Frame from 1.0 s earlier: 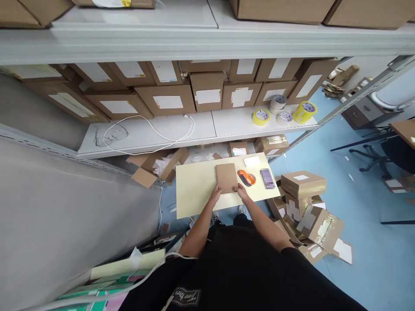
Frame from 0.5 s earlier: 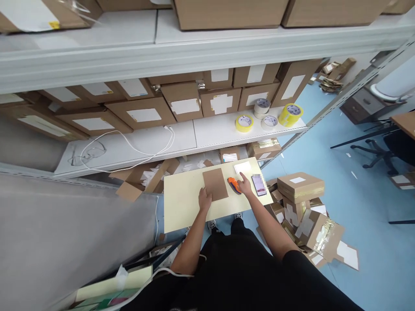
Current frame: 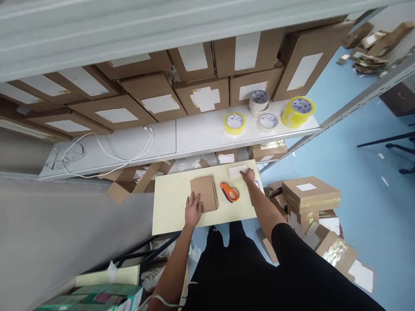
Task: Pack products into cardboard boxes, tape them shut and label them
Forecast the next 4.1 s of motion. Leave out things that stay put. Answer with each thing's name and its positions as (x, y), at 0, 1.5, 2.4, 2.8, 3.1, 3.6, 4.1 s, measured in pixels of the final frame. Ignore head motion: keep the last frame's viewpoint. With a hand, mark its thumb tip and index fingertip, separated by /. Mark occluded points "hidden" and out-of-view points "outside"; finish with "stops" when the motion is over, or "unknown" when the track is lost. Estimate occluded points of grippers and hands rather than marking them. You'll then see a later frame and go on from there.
white adhesive label: (238, 172) (226, 187) (208, 182) (211, 185) (217, 200) (164, 193) (124, 210)
white label backing paper: hidden hidden hidden hidden hidden (215, 185) (149, 188)
left hand: (201, 203)/(200, 194) (221, 188)/(220, 189) (207, 184)/(208, 183) (211, 188)/(202, 182) (216, 197)/(216, 193) (150, 200)/(158, 199) (104, 221)/(114, 216)
right hand: (240, 172)/(246, 170) (233, 184)/(232, 181) (220, 197)/(219, 197) (221, 198)/(222, 199) (218, 200)/(218, 200) (221, 184)/(225, 185) (147, 191)/(155, 188)

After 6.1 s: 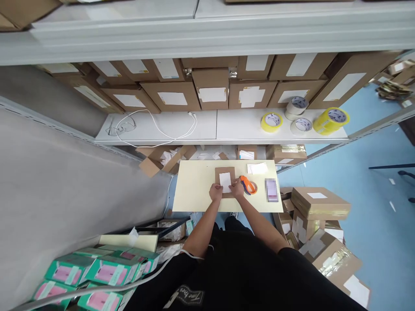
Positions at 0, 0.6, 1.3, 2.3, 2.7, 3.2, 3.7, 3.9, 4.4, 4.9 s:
small flat brown cardboard box: (226, 181) (225, 182) (214, 176) (295, 214) (288, 225) stops
white adhesive label: (225, 182) (227, 181) (219, 186) (292, 200) (288, 223) stops
left hand: (221, 188)/(220, 187) (225, 191)/(225, 183) (207, 192)/(207, 182) (311, 244)/(306, 228) (320, 236)/(316, 225) (297, 211)/(296, 205) (224, 182)/(222, 169) (215, 177)/(211, 166) (214, 189)/(213, 184) (219, 188)/(218, 186)
right hand: (228, 186)/(233, 183) (232, 187)/(235, 186) (214, 192)/(217, 184) (324, 253)/(328, 244) (375, 265)/(374, 256) (320, 217)/(315, 208) (243, 180)/(246, 170) (242, 179)/(246, 168) (245, 189)/(245, 185) unknown

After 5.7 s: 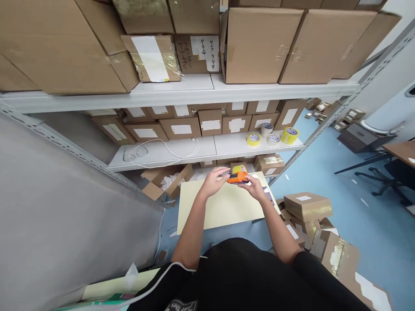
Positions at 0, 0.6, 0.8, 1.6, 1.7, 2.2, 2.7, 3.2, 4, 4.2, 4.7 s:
orange and blue tape dispenser: (238, 176) (233, 182) (234, 179) (241, 157) (241, 153) (233, 145) stops
left hand: (229, 175)/(232, 171) (225, 180)/(229, 182) (227, 175)/(231, 178) (239, 162)/(234, 150) (237, 161)/(228, 147) (223, 158)/(214, 149) (204, 175)/(201, 174) (151, 253)/(142, 250) outside outside outside
right hand: (238, 184)/(240, 181) (235, 191)/(236, 186) (236, 187)/(237, 180) (242, 163)/(243, 161) (242, 159)/(243, 156) (235, 148)/(233, 143) (231, 151)/(228, 145) (185, 203)/(179, 197) outside outside outside

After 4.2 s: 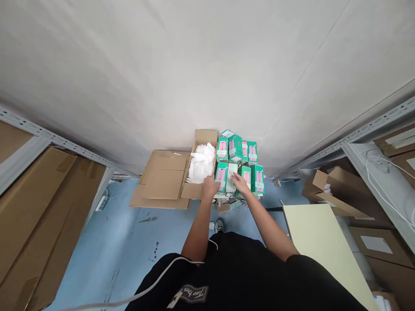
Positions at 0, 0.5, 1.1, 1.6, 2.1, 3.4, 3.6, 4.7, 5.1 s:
green and pink product box: (221, 177) (225, 177) (312, 195) (379, 249) (336, 247) (353, 252) stops
left hand: (219, 183)/(217, 179) (223, 182)/(221, 177) (303, 201)/(295, 189) (363, 248)/(356, 235) (329, 247)/(330, 244) (361, 253)/(359, 251) (360, 247)/(363, 240) (338, 249)/(356, 250) (337, 250)/(352, 247)
right hand: (229, 177)/(230, 172) (228, 181)/(228, 173) (309, 201)/(305, 189) (371, 255)/(369, 245) (337, 252)/(335, 251) (339, 255)/(347, 254) (340, 255)/(347, 255) (352, 259)/(352, 255) (337, 247)/(350, 252)

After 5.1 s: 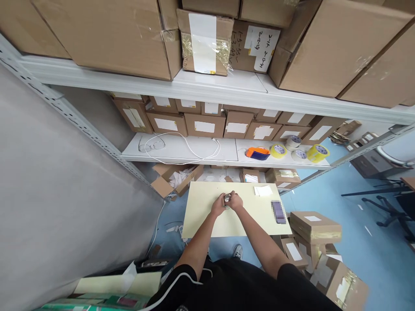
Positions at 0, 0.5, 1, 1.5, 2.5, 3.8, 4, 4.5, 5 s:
green and pink product box: (227, 200) (228, 203) (234, 206) (234, 206) (234, 206) (230, 203) (230, 203) (230, 202) (227, 200)
white tumbler with metal rim: (228, 198) (231, 193) (236, 179) (238, 174) (245, 171) (232, 191) (229, 196) (230, 201) (227, 200)
left hand: (227, 208)/(226, 193) (228, 208)/(226, 195) (238, 191)/(231, 170) (244, 172)/(236, 160) (252, 169)/(232, 146) (232, 189)/(232, 176) (230, 194)/(231, 182) (230, 205)/(233, 196) (224, 201)/(223, 195)
right hand: (226, 205)/(229, 195) (230, 192)/(233, 184) (236, 171)/(241, 166) (239, 187)/(240, 165) (245, 190)/(253, 164) (235, 202)/(236, 198) unknown

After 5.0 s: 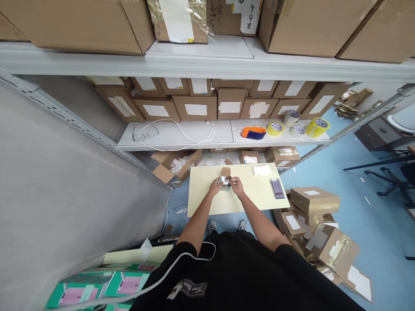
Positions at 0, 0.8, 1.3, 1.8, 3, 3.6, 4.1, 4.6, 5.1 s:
orange and blue tape dispenser: (254, 133) (254, 133) (254, 133) (254, 133) (248, 136) (258, 184) (263, 192) (267, 197) (267, 197)
green and pink product box: (226, 181) (226, 182) (223, 181) (203, 175) stops
left hand: (222, 182)/(222, 177) (223, 184)/(225, 180) (221, 181)/(218, 175) (201, 176)/(195, 169) (229, 165)/(227, 157) (238, 179)/(236, 172) (236, 190)/(235, 183) (208, 210)/(204, 200) (151, 310)/(136, 300)

